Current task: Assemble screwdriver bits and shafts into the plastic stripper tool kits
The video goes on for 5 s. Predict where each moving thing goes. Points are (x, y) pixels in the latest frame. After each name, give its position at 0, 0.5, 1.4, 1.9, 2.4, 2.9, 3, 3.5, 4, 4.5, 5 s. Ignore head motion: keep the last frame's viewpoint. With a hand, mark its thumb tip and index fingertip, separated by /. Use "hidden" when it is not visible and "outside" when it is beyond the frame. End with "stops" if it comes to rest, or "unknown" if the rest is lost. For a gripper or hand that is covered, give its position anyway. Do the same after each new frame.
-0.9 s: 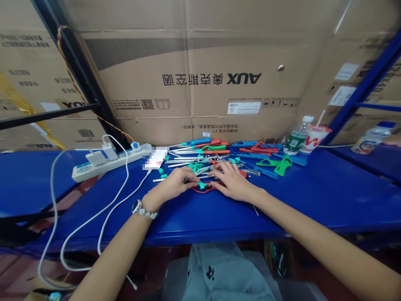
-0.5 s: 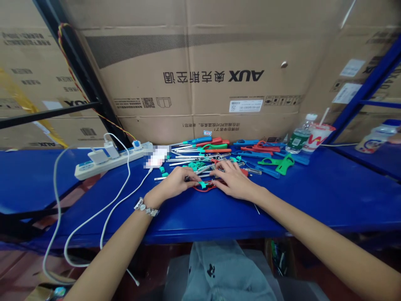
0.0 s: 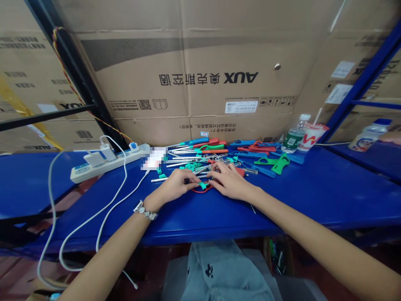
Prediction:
red plastic tool body with green trigger: (204, 187) (202, 186) (203, 185) (203, 184) (203, 182) (204, 183) (204, 182) (204, 183) (203, 183) (210, 184) (212, 182)
red plastic handle cover: (240, 171) (240, 171) (240, 171) (240, 171) (240, 171) (240, 171) (240, 171) (240, 171) (240, 171) (240, 171) (226, 164)
left hand: (200, 184)/(202, 185) (197, 187)/(198, 183) (201, 188)/(200, 193) (198, 183)/(200, 184) (198, 178)/(199, 182) (197, 179)/(199, 184) (196, 179)/(199, 183) (196, 179)/(198, 184) (196, 180)/(198, 184) (200, 184)/(205, 184) (194, 177)/(202, 175)
right hand: (210, 181)/(208, 178) (201, 188)/(202, 186) (205, 183)/(206, 184) (207, 183)/(205, 184) (207, 182)/(205, 183) (208, 180)/(204, 179) (208, 180)/(204, 179) (207, 181)/(206, 180) (206, 182)/(207, 185) (216, 176)/(210, 171) (221, 169)/(221, 164)

